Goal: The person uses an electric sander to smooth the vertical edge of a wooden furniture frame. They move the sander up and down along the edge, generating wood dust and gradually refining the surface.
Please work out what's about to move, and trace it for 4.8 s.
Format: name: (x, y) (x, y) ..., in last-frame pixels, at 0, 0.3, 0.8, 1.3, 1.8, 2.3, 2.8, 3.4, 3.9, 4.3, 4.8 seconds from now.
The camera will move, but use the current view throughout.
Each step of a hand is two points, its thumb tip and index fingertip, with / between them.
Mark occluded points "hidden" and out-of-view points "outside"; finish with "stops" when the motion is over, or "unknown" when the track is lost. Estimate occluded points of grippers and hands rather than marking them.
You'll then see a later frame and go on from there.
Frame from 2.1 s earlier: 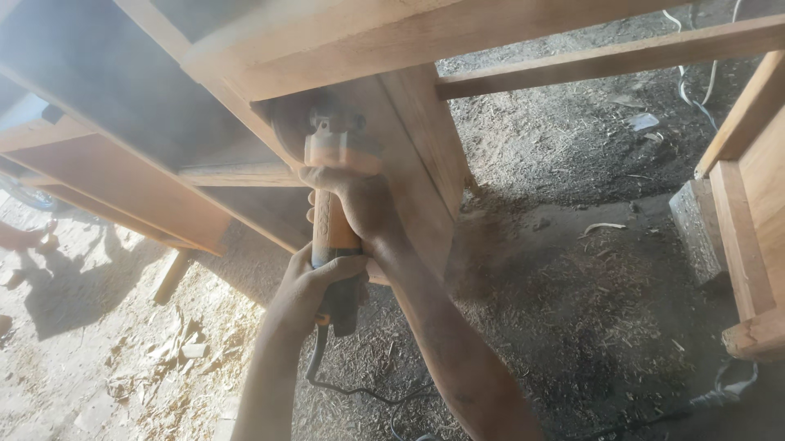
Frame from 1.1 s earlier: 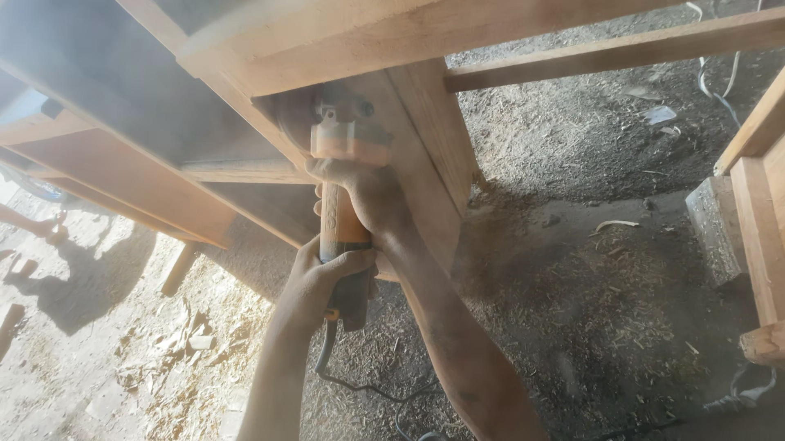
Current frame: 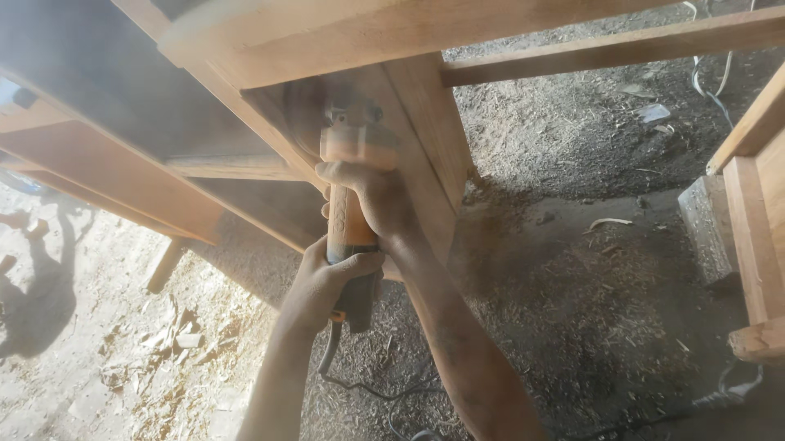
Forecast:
orange corded electric sander: (351, 211) (353, 222) (343, 221) (346, 212) (342, 199) (349, 206) (366, 219) (393, 246) (392, 248) (405, 263) (418, 264)
left hand: (375, 262)/(373, 246) (374, 266)/(373, 253) (366, 263)/(366, 249) (370, 254)/(370, 239) (366, 249)/(365, 234) (369, 257)/(372, 239) (390, 271)/(389, 256) (408, 288)/(405, 274) (407, 290)/(407, 277) (419, 307)/(415, 294) (430, 309)/(424, 298)
right hand: (329, 171)/(330, 165) (331, 176)/(333, 172) (317, 176)/(320, 173) (319, 167)/(325, 161) (316, 155)/(320, 146) (322, 162)/(325, 157) (346, 184)/(347, 177) (377, 215)/(380, 203) (377, 215)/(379, 201) (395, 233)/(395, 229) (409, 242)/(411, 236)

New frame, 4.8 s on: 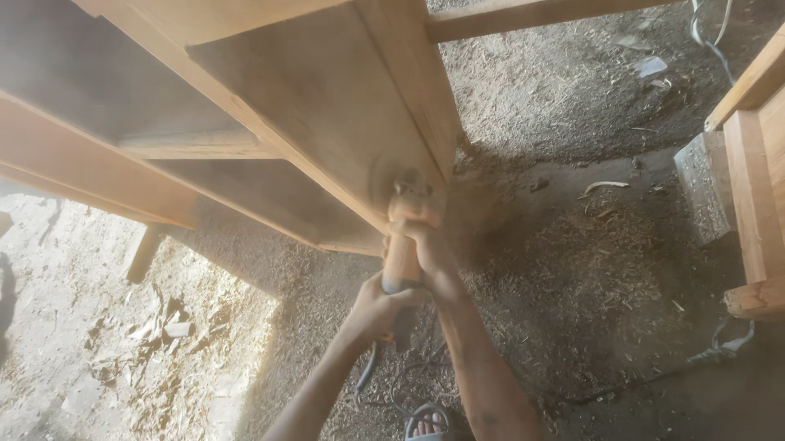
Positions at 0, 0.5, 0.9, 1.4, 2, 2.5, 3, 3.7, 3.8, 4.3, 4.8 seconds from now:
orange corded electric sander: (405, 251) (415, 251) (428, 262) (431, 261) (445, 260) (444, 263) (434, 272) (428, 288) (429, 296) (434, 295) (434, 289)
left hand: (420, 300)/(413, 286) (431, 298)/(425, 283) (442, 304)/(436, 298) (447, 304)/(439, 296) (457, 301)/(453, 295) (454, 301)/(447, 290) (447, 315)/(445, 305) (441, 325)/(435, 321) (443, 328)/(438, 325) (447, 328)/(441, 327) (446, 323)/(440, 320)
right hand: (394, 229)/(396, 220) (405, 224)/(406, 215) (421, 237)/(417, 229) (422, 237)/(417, 234) (438, 235)/(432, 237) (441, 238)/(431, 239) (428, 249)/(424, 249) (424, 263)/(423, 258) (424, 268)/(420, 267) (430, 267)/(425, 262) (429, 263)/(424, 260)

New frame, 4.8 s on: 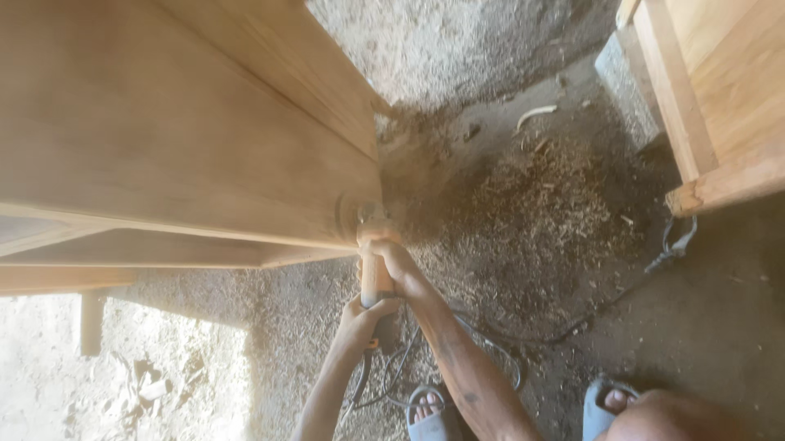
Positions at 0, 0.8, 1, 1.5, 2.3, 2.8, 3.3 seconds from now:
orange corded electric sander: (377, 269) (374, 256) (369, 261) (352, 259) (384, 254) (472, 284) (497, 302)
left hand: (394, 301)/(391, 299) (393, 293)/(389, 290) (388, 298)/(385, 294) (371, 302)/(368, 292) (296, 261)/(265, 229) (332, 243)/(290, 197) (376, 268)/(358, 238)
right hand: (364, 246)/(363, 242) (361, 238)/(361, 232) (354, 238)/(354, 239) (333, 235)/(335, 234) (368, 237)/(370, 218) (464, 266)/(456, 258) (493, 283)/(483, 279)

